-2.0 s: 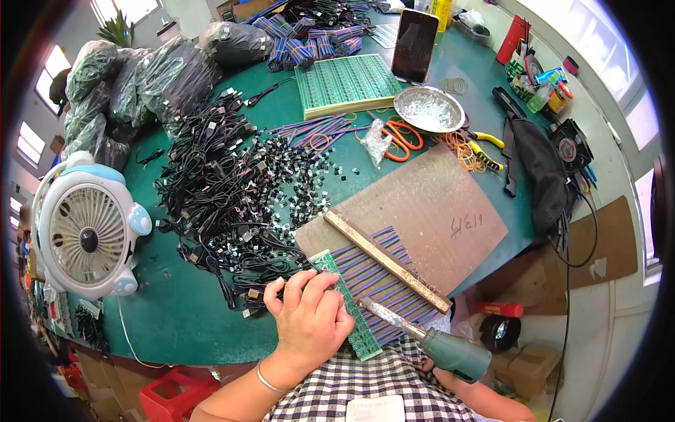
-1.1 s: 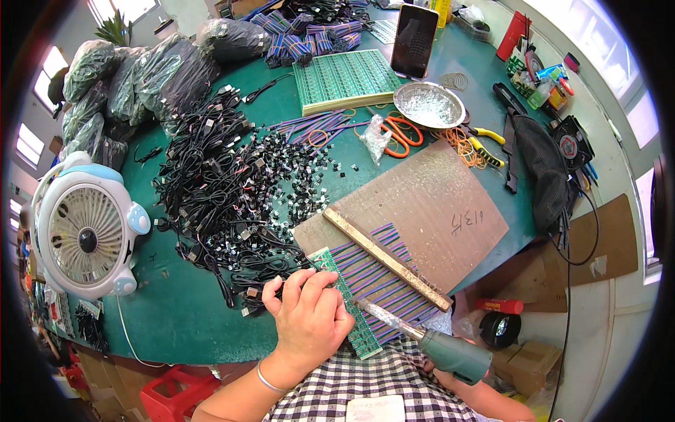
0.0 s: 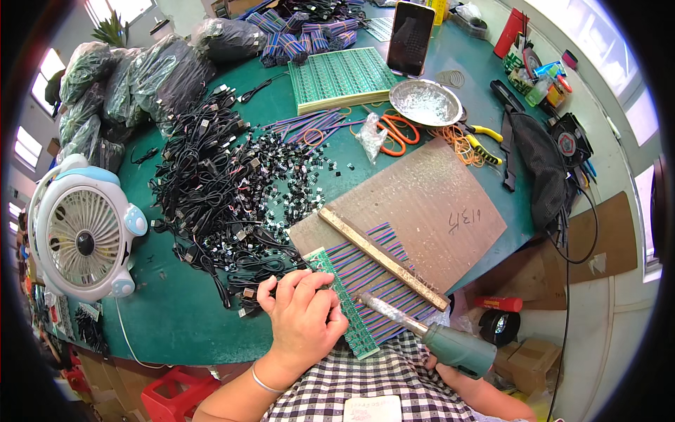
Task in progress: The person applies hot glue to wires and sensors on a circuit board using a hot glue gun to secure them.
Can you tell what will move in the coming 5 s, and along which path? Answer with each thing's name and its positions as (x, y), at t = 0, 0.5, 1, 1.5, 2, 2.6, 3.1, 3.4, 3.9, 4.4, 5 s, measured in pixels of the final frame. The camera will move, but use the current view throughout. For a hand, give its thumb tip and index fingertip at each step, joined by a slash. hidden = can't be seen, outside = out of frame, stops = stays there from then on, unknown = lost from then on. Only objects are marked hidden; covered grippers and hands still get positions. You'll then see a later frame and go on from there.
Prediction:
green soldering gun: (441, 342) (432, 342) (467, 322) (489, 137) (473, 340) (438, 350) (432, 351) (460, 338) (466, 313) stops
black USB cable: hidden hidden hidden hidden (333, 336) (328, 342) (328, 342) (307, 330) (269, 305) stops
black USB cable: hidden hidden hidden hidden hidden hidden hidden hidden (211, 261) (201, 258) (245, 251)
left hand: (328, 308)/(330, 308) (329, 309)/(331, 309) (332, 306)/(335, 307) (327, 303)/(327, 302) (330, 314)/(335, 312) (328, 315)/(333, 316) (329, 314)/(335, 313) (332, 314)/(332, 315) (211, 250)/(193, 239) (186, 242)/(178, 223) (246, 264)/(232, 247)
right hand: (426, 363)/(426, 350) (423, 366)/(423, 350) (450, 349)/(456, 327) (485, 167)/(490, 156) (458, 365)/(456, 340) (424, 370)/(424, 355) (421, 370)/(421, 354) (443, 356)/(440, 340) (454, 340)/(450, 317) stops

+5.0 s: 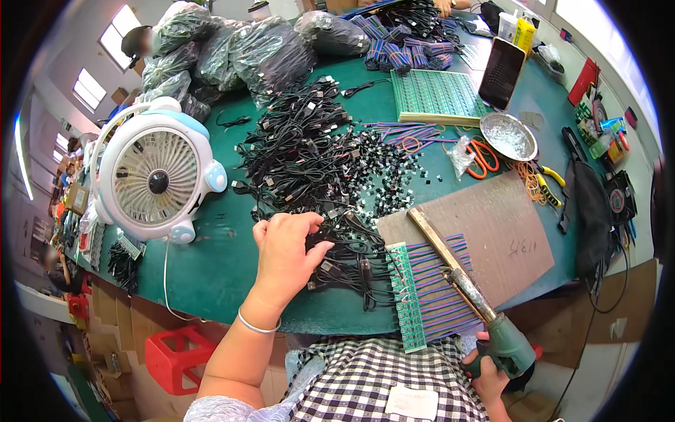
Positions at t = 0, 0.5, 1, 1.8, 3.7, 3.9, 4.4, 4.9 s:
green soldering gun: (502, 333) (507, 339) (457, 310) (468, 294) (472, 369) (468, 370) stops
black USB cable: (329, 230) (337, 232) (408, 332) (412, 333) (387, 329) stops
left hand: (327, 242)/(319, 223) (324, 217)/(323, 208) (415, 332)/(416, 327) (422, 340)/(423, 332) (385, 314)/(397, 307) (386, 315)/(398, 308) (390, 318)/(402, 312) (391, 317)/(401, 310)
right hand: (482, 358)/(486, 336) (484, 360)/(492, 332) (424, 346)/(434, 320) (438, 336)/(440, 326) (451, 385)/(454, 371) stops

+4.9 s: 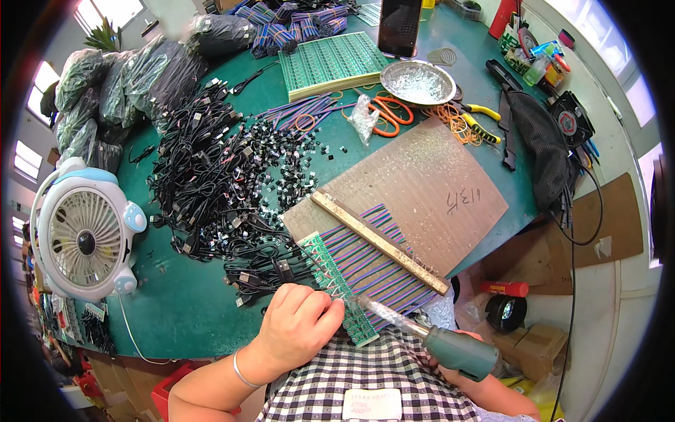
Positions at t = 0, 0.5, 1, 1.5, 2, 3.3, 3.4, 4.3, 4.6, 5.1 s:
green soldering gun: (443, 344) (474, 306) (470, 294) (472, 290) (462, 312) (441, 346) (441, 345) (437, 344) (439, 341) (449, 340)
black USB cable: (335, 331) (310, 325) (282, 316) stops
black USB cable: hidden hidden (187, 185) (197, 297) (296, 302) (337, 335) stops
left hand: (331, 315)/(337, 306) (331, 306)/(332, 299) (172, 153)/(175, 153) (309, 266)/(301, 265) (309, 301)/(313, 283) (327, 314)/(339, 312) stops
right hand: (429, 363)/(427, 347) (457, 326)/(451, 312) (406, 298)/(394, 282) (404, 295)/(391, 277) (456, 340)/(459, 309) (432, 367)/(433, 349) (432, 366)/(432, 348) (430, 364)/(431, 347) (434, 363)/(435, 347) (439, 362)/(443, 344)

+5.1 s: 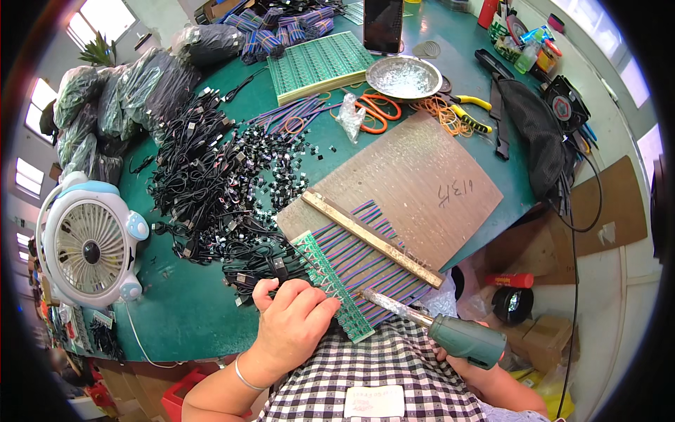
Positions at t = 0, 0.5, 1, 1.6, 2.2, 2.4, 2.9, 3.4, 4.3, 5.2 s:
green soldering gun: (448, 333) (440, 340) (460, 328) (469, 307) (458, 314) (460, 316) (459, 318) (452, 336) (438, 344) (449, 343)
black USB cable: (330, 329) (332, 332) (299, 323) (257, 308) stops
black USB cable: hidden hidden hidden (216, 201) (158, 176) (279, 279) (321, 319) (330, 336) stops
left hand: (322, 310)/(333, 307) (327, 313)/(334, 311) (327, 313)/(333, 308) (213, 175)/(211, 172) (132, 135)/(136, 133) (262, 266)/(254, 272) (331, 321)/(333, 302) (326, 320)/(337, 313) (332, 320)/(336, 313) (332, 324)/(340, 313)
right hand: (439, 356)/(443, 338) (436, 360)/(438, 342) (444, 351)/(443, 336) (462, 334)/(462, 305) (447, 342)/(449, 308) (448, 344)/(447, 313) (447, 343)/(448, 321) (446, 359)/(444, 343) (438, 358)/(441, 343) (443, 361)/(451, 335)

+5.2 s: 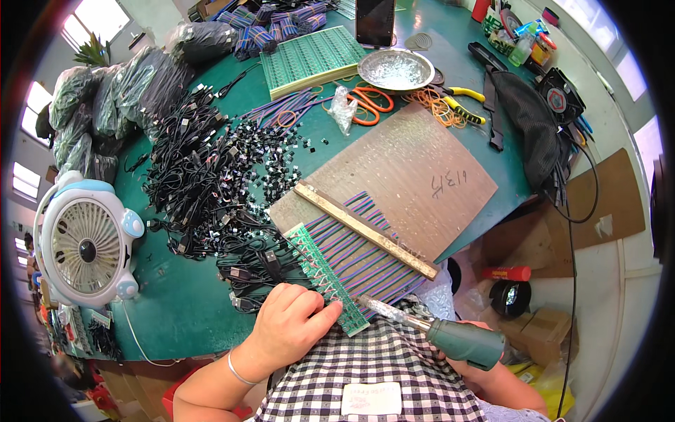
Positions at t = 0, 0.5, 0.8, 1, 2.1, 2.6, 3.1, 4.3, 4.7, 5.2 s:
green soldering gun: (446, 337) (442, 337) (455, 325) (456, 321) (450, 333) (440, 338) (448, 335) (460, 321) (465, 312) (480, 313)
black USB cable: (325, 333) (283, 370) (285, 371) (286, 373) (280, 375) (279, 381) (279, 382) (278, 381) (275, 354) (271, 318)
left hand: (327, 318)/(335, 307) (326, 319)/(336, 309) (327, 312)/(339, 302) (333, 314)/(341, 307) (329, 321)/(336, 314) (330, 325)/(337, 314) (331, 324)/(335, 313) (331, 325)/(336, 314) (344, 361)/(354, 339) outside
right hand: (441, 355)/(448, 328) (439, 359)/(454, 325) (440, 349)/(442, 333) (443, 345)/(444, 331) (442, 356)/(444, 337) (436, 356)/(439, 339) (437, 358)/(438, 335) (446, 342)/(444, 327) (451, 337)/(450, 320) (467, 348)/(462, 310)

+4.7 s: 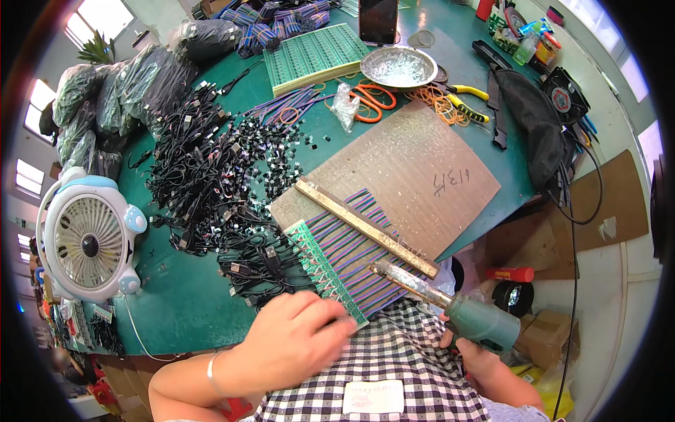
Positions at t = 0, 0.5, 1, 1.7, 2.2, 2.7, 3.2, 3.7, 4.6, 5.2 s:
green soldering gun: (464, 313) (479, 314) (461, 326) (488, 279) (498, 281) (472, 303) (474, 329) (454, 338) (450, 339) (439, 341)
black USB cable: (267, 349) (263, 311) stops
black USB cable: hidden hidden hidden hidden (219, 180) (164, 171) (329, 316) (260, 319) stops
left hand: (338, 360)/(349, 339) outside unknown
right hand: (449, 338)/(449, 321) (464, 350)/(461, 311) (454, 359)/(455, 325) (468, 313)/(459, 284) (476, 312)/(468, 283) (453, 337)/(445, 300) (457, 354)/(455, 333) (443, 362)/(442, 349) (440, 362)/(438, 345) (436, 361)/(437, 345)

